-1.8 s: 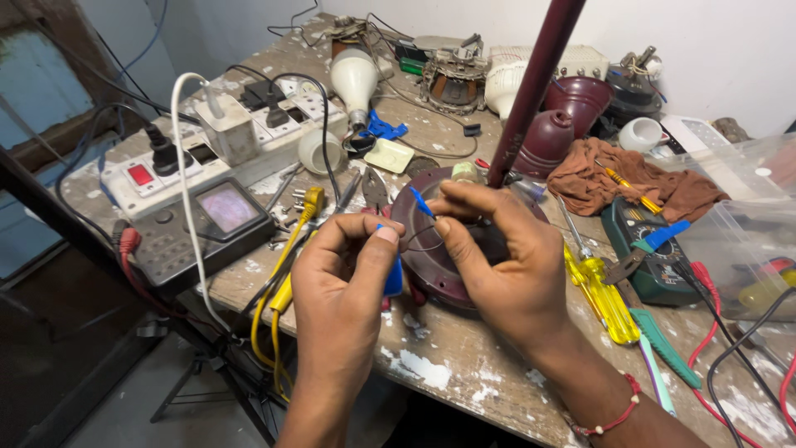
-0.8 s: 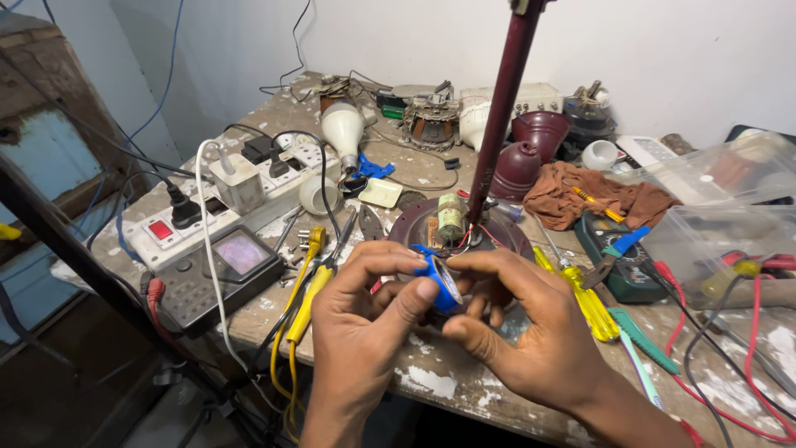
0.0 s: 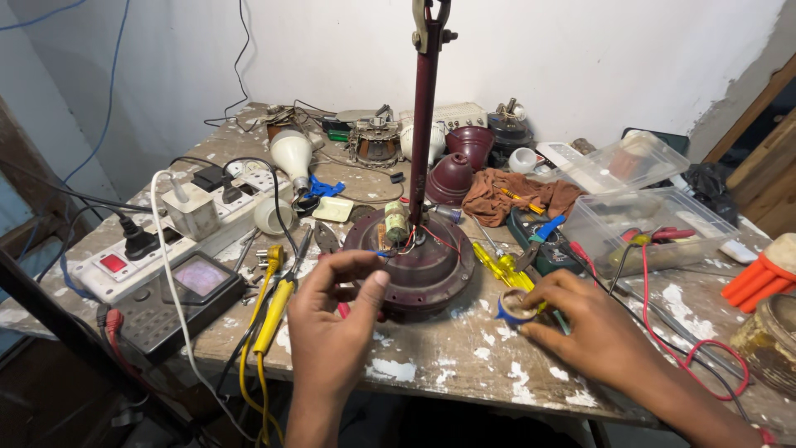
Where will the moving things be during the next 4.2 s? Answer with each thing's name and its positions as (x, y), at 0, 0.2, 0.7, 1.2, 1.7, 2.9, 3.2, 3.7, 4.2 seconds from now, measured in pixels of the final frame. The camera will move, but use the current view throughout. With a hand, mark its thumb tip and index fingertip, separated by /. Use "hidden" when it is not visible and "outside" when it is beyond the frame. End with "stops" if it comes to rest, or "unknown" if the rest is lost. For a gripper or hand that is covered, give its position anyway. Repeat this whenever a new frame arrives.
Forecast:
blue electrical tape roll: (517, 307) (514, 319) (511, 326) stops
left hand: (384, 276)/(375, 260) (371, 267)/(360, 251) (374, 264)/(354, 240) (357, 254)/(362, 250) (365, 257)/(367, 256) (359, 220)/(357, 218) (363, 229)/(358, 229) (368, 229)/(358, 224) (363, 231)/(351, 226)
right hand: (524, 331)/(525, 302) (522, 345)/(520, 313) (444, 281)/(445, 255) (373, 255)/(371, 240) (390, 260)/(387, 239) (371, 227)/(372, 210) (373, 236)/(375, 221) (375, 234)/(374, 216) (376, 237)/(374, 225)

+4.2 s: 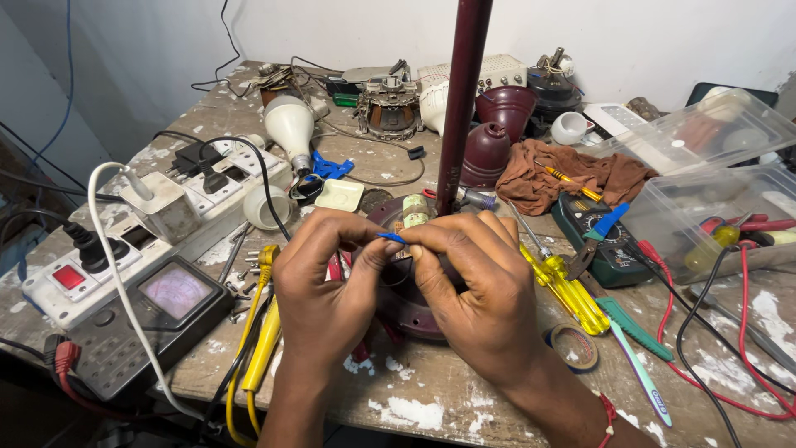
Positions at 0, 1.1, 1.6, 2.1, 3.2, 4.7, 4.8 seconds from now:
left hand: (391, 240)/(376, 236) (405, 250)/(398, 247) (389, 251)/(386, 245) (390, 254)/(389, 241) (393, 259)/(381, 233) (359, 267)/(349, 248) (357, 266)/(348, 250)
right hand: (411, 254)/(408, 238) (410, 260)/(425, 242) (406, 267)/(415, 246) (407, 257)/(424, 241) (435, 239)/(450, 210) (428, 270)/(426, 253) (420, 274)/(425, 255)

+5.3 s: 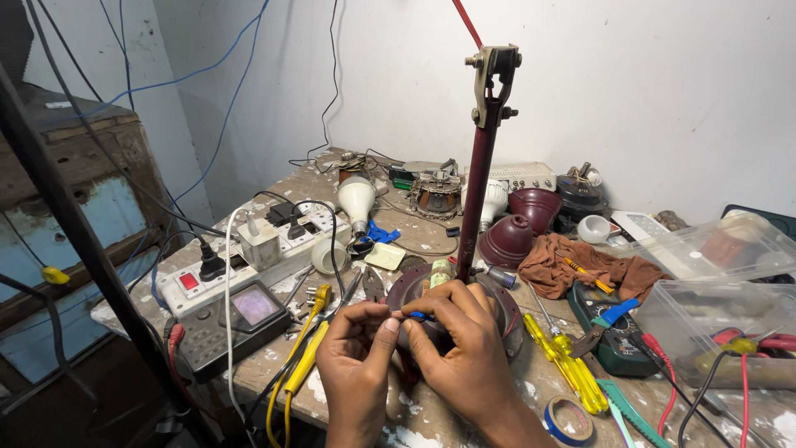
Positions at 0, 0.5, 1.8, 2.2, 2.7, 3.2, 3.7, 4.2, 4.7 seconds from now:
left hand: (394, 322)/(385, 309) (387, 322)/(375, 305) (380, 321)/(366, 304) (372, 324)/(362, 308) (382, 329)/(374, 306) (388, 327)/(377, 308) (402, 330)/(399, 312) (388, 315)/(389, 307) (388, 319)/(386, 301)
right hand: (409, 327)/(410, 312) (407, 330)/(412, 316) (407, 323)/(409, 304) (406, 327)/(407, 311) (412, 326)/(409, 308) (443, 315)/(448, 300) (529, 387)/(534, 352) (556, 442)/(567, 384) outside/(594, 430)

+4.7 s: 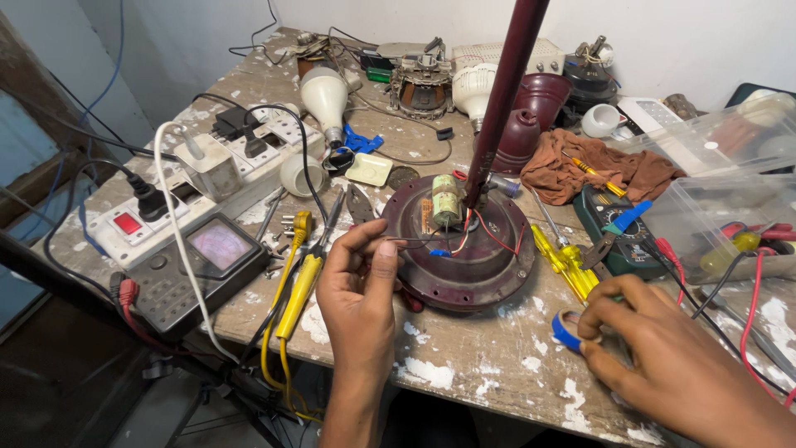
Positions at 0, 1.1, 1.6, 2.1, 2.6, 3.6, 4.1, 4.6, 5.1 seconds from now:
blue electrical tape roll: (572, 331) (420, 221) (410, 239) (422, 240) (446, 216) (443, 223) (449, 228) (448, 222) (442, 222)
left hand: (389, 246)/(383, 225) (397, 247)/(376, 224) (381, 249)/(366, 238) (390, 255)/(380, 242) (402, 241)/(394, 230) (401, 246)/(390, 231) (422, 247)/(416, 230) (423, 249)/(420, 230) (414, 247)/(414, 235)
right hand: (594, 356)/(595, 329) (431, 228)/(429, 221) (409, 267)/(422, 212) (417, 265)/(433, 200) (445, 237)/(448, 189) (442, 247)/(435, 197) (460, 251)/(439, 197) (446, 245)/(444, 188) (437, 247)/(442, 189)

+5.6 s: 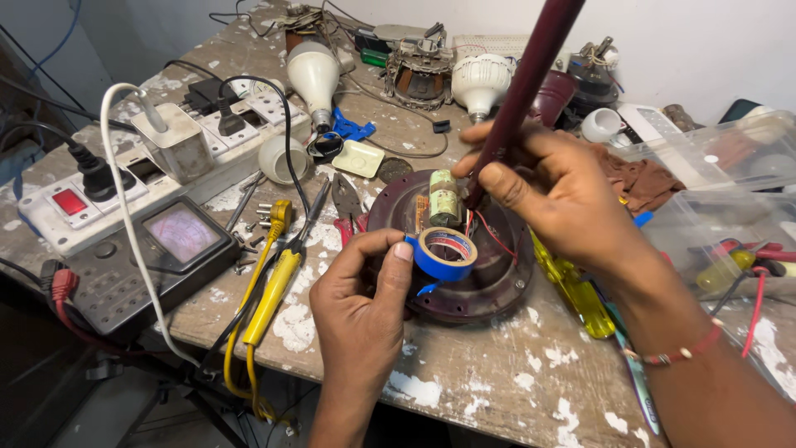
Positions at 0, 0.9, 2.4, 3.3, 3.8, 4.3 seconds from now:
blue electrical tape roll: (444, 254) (486, 263) (444, 234) (452, 229) (444, 230) (447, 256)
maroon ceiling fan motor with downrod: (454, 239) (508, 281) (503, 269) stops
left hand: (404, 251)/(406, 242) (448, 255)/(448, 248) (417, 266)/(409, 255) (445, 266)/(443, 249) (435, 289)/(456, 259) (458, 276)/(408, 207)
right hand: (485, 168)/(472, 138) (556, 197)/(555, 184) (464, 269)/(506, 252) (468, 272)/(475, 251) (466, 267)/(476, 252) (473, 269)/(487, 266)

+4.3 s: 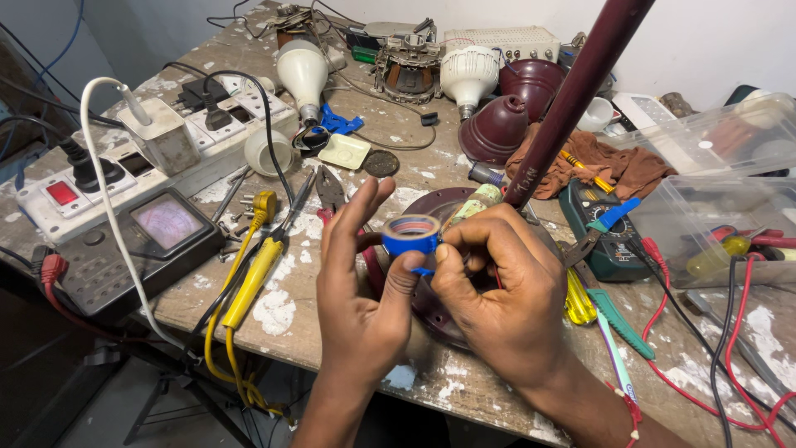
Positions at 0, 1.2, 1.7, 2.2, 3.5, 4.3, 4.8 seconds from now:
blue electrical tape roll: (410, 235) (401, 257) (388, 272) (377, 274) (394, 258) (391, 253) (403, 251)
left hand: (420, 255)/(371, 188) (424, 279)/(410, 221) (420, 299)/(386, 234) (401, 289)/(387, 231) (411, 287)/(390, 217) (411, 272)/(418, 255) (368, 273)/(416, 242)
right hand: (439, 249)/(452, 246) (432, 256)/(440, 237) (433, 258)/(442, 252) (423, 267)/(435, 255) (433, 250)/(442, 235) (422, 260)/(427, 242) (433, 255)/(435, 237)

